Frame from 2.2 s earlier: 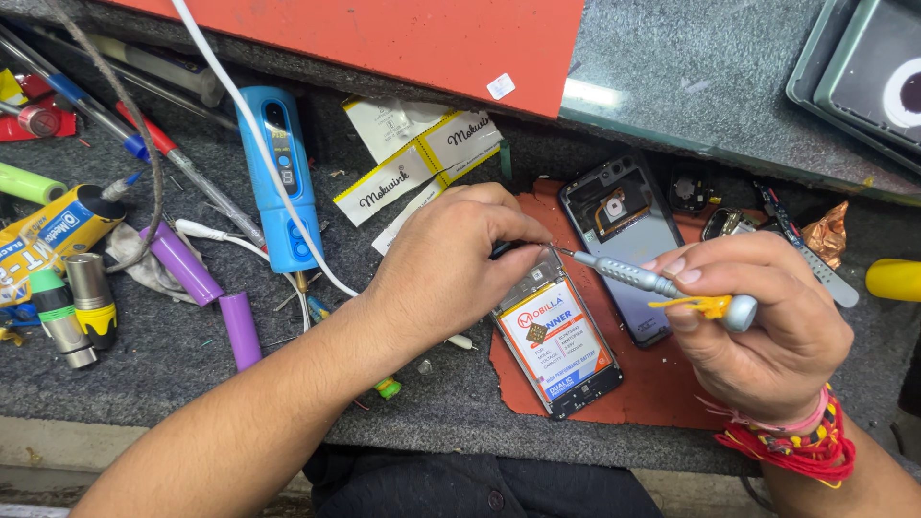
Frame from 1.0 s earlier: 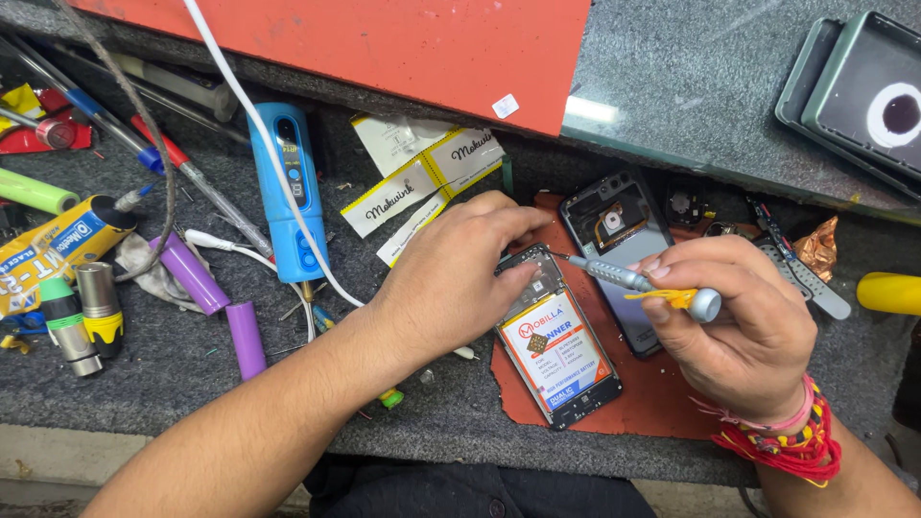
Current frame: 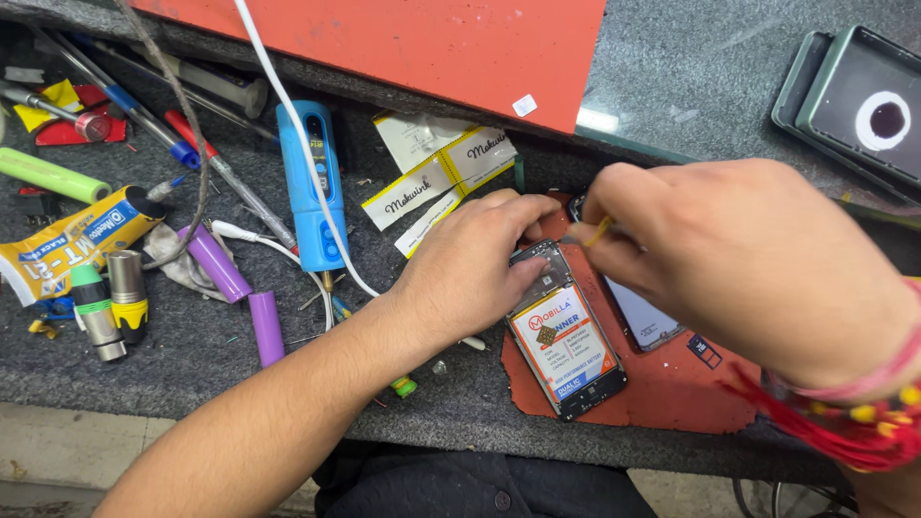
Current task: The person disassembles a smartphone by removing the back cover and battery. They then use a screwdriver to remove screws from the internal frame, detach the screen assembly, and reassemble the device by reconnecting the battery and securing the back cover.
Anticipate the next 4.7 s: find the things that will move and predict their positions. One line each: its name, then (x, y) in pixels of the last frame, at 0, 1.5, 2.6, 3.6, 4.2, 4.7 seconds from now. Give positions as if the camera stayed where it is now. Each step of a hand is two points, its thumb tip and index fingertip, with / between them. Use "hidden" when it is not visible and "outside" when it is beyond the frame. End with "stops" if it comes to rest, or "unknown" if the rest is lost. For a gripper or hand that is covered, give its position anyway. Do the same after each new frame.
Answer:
grey precision screwdriver: (578, 230) hidden (583, 240) (583, 250) (599, 240) (599, 249)
right hand: (594, 255)/(631, 228) (568, 275)/(559, 239) (574, 276)/(572, 238) (596, 293)/(598, 268) (581, 279)/(591, 229) (586, 271)/(607, 244)

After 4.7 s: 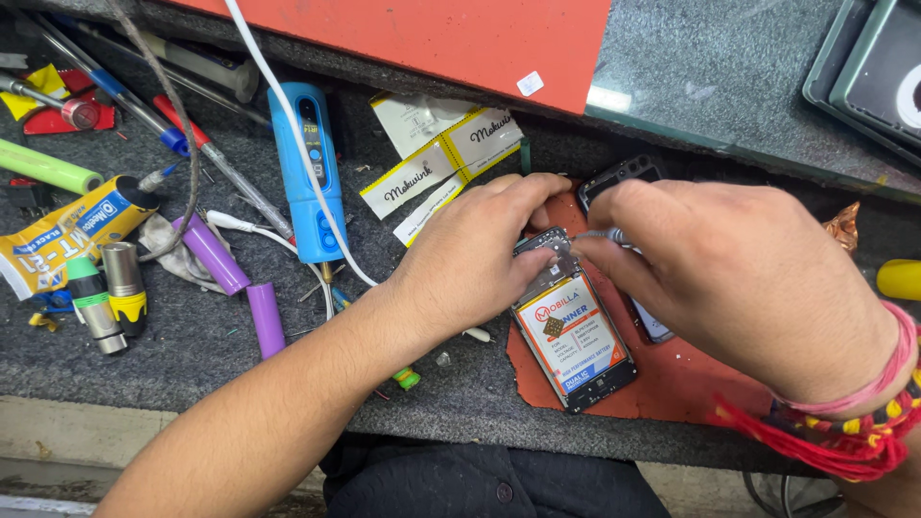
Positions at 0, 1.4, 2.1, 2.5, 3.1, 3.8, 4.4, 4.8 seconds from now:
grey precision screwdriver: (610, 236) hidden (586, 368) (685, 285) (735, 246) (715, 236) (714, 232) (726, 230)
smartphone body with battery and screen: (571, 325) (562, 308) (578, 307) (585, 318) (586, 317) (589, 325) stops
left hand: (548, 256)/(564, 182) (530, 260)/(519, 232) (535, 272)/(521, 231) (532, 272)/(521, 234) (541, 244)/(538, 214) (566, 257)/(594, 243) (565, 251)/(600, 238) (578, 228)/(585, 207)
right hand: (596, 260)/(619, 230) (564, 392)/(563, 327) (580, 385)/(584, 363) (661, 303)/(678, 275) (704, 242)/(710, 230) (688, 229)/(694, 218) (685, 227)/(692, 217) (699, 226)/(708, 217)

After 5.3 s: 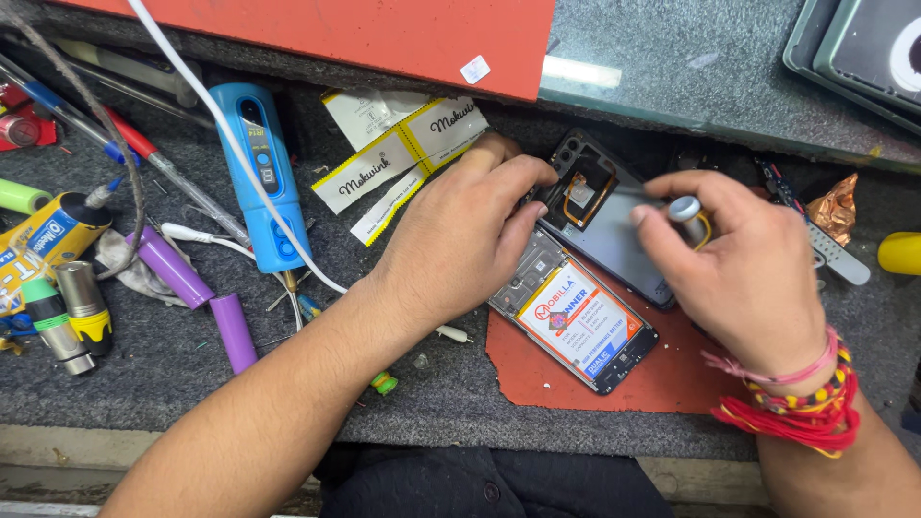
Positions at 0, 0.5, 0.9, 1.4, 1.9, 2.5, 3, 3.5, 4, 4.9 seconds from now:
grey precision screwdriver: (689, 219) (675, 207) (582, 245) (575, 296) (579, 309) (582, 307) (574, 321) (659, 287) (643, 279) (644, 286)
smartphone body with battery and screen: (574, 312) (574, 312) (574, 312) (574, 312) (561, 317) (561, 320) (564, 323) (553, 324) stops
smartphone back cover: (616, 217) (603, 216) (612, 195) (599, 201) (595, 205) (586, 206) (575, 218) (560, 256) (544, 256) (540, 262)
left hand: (539, 212)/(548, 176) (537, 214)/(549, 177) (530, 214)/(545, 174) (529, 217)/(531, 180) (552, 174)/(536, 171) (545, 163)/(531, 160) (545, 166)/(541, 166) (544, 191)/(538, 195) (541, 201)/(534, 207) (544, 201)/(534, 206)
right hand: (651, 221)/(662, 197) (602, 207)/(630, 172) (585, 250)/(583, 226) (581, 296)/(549, 267) (558, 291)/(545, 273) (555, 289)/(544, 270) (573, 306)/(538, 285) (560, 342)/(520, 315) (555, 342)/(510, 315) (556, 355)/(505, 316)

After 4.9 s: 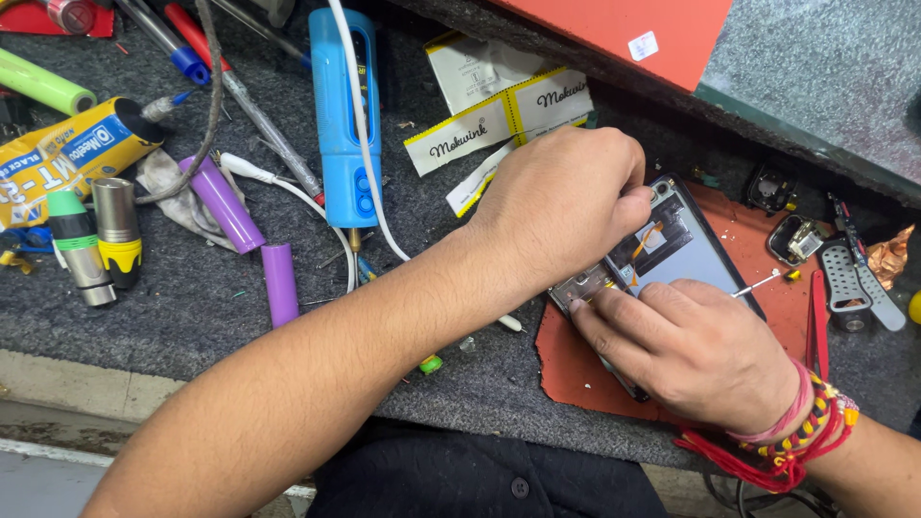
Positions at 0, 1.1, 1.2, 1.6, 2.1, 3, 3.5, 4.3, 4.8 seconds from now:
grey precision screwdriver: (735, 295) (729, 322) (727, 317) (722, 321) (724, 321) (731, 330) (735, 347) (747, 335) (704, 334)
smartphone body with battery and screen: (596, 317) (613, 319) (614, 316) (635, 327) (631, 320) (663, 338) (679, 369) (692, 361) (665, 367)
smartphone back cover: (681, 255) (688, 263) (689, 260) (683, 255) (685, 252) (695, 258) (690, 277) stops
left hand: (646, 194)/(627, 198) (647, 182)/(632, 183) (649, 179)/(631, 183) (611, 317)/(605, 308) (562, 315)/(550, 303) (592, 365)/(619, 321) (612, 381)/(637, 345) (609, 351)/(637, 322) (598, 378)/(628, 346)
right hand: (620, 351)/(577, 304) (662, 331)/(719, 229) (659, 332)/(720, 226) (660, 327)/(726, 222) (667, 325)/(729, 227) (684, 330)/(731, 234) (683, 351)/(717, 249) (696, 341)/(725, 258) (666, 347)/(652, 332)

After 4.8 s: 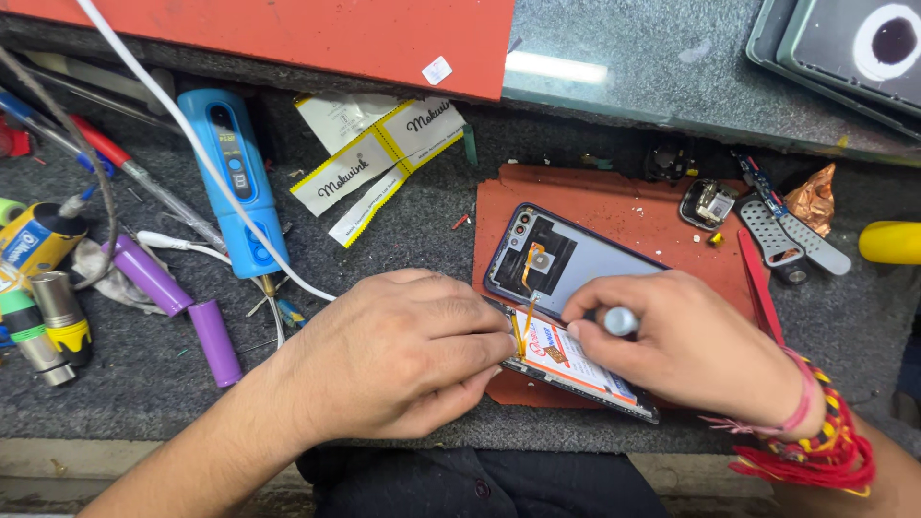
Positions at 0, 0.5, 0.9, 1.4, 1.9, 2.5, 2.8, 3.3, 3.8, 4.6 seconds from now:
grey precision screwdriver: (619, 321) (601, 312) (601, 313) (658, 340) (707, 279) (690, 256) (680, 247) (680, 245) (682, 270) (675, 261)
smartphone body with battery and screen: (573, 361) (574, 362) (577, 361) (570, 326) (577, 300) (577, 293) (574, 293) (575, 296) (567, 306) (570, 303)
smartphone back cover: (576, 269) (576, 269) (576, 269) (576, 269) (585, 273) (581, 272) (579, 276) (578, 277) (571, 280) (574, 290)
left hand: (482, 385)/(503, 350) (487, 390)/(514, 352) (489, 380)/(514, 344) (501, 324)/(517, 287) (463, 282)/(485, 239) (466, 291)/(491, 240) (464, 291)/(491, 240) (462, 295)/(487, 248) (456, 298)/(482, 255) (464, 311)/(491, 258)
right hand: (582, 340)/(574, 326) (566, 335)/(562, 312) (567, 336)/(561, 313) (583, 357)/(581, 314) (622, 304)/(612, 277) (623, 285)/(610, 258) (617, 281)/(603, 252) (618, 281)/(605, 256) (626, 305)/(613, 276) (615, 292)/(604, 267)

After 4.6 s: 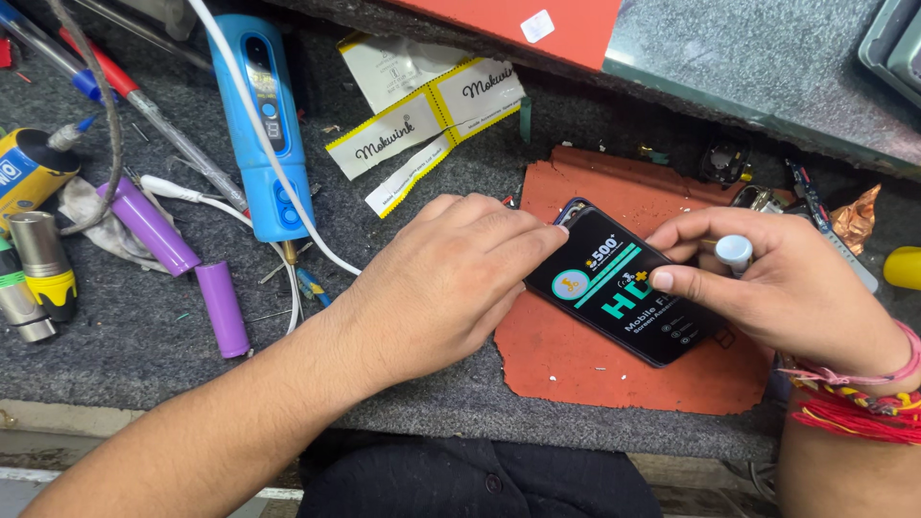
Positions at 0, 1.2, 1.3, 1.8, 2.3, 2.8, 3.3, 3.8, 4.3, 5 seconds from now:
grey precision screwdriver: (732, 253) (692, 266) (688, 265) (701, 282) (698, 293) (687, 325) (673, 311) (656, 320) (689, 373) (721, 327)
smartphone body with battery and screen: (625, 286) (615, 284) (617, 282) (622, 288) (619, 314) (597, 322) (609, 287) (599, 295) (607, 322) (616, 309)
smartphone back cover: (630, 273) (620, 279) (621, 276) (636, 266) (628, 287) (611, 301) (614, 256) (609, 260) (618, 283) (625, 257)
left hand: (518, 286)/(558, 232) (542, 285)/(555, 237) (540, 284)/(557, 235) (565, 280)/(582, 181) (578, 304)/(586, 290) (561, 320)/(567, 302) (551, 281)/(562, 208) (556, 282)/(576, 219) (547, 259)/(560, 229) (559, 296)/(579, 270)
right hand: (662, 279)/(651, 252) (627, 292)/(651, 238) (627, 290)/(652, 238) (634, 306)/(656, 256) (634, 326)/(621, 303) (623, 345)/(614, 307) (627, 346)/(629, 252) (619, 342)/(635, 277) (642, 376)/(643, 330) (664, 347)/(659, 309)

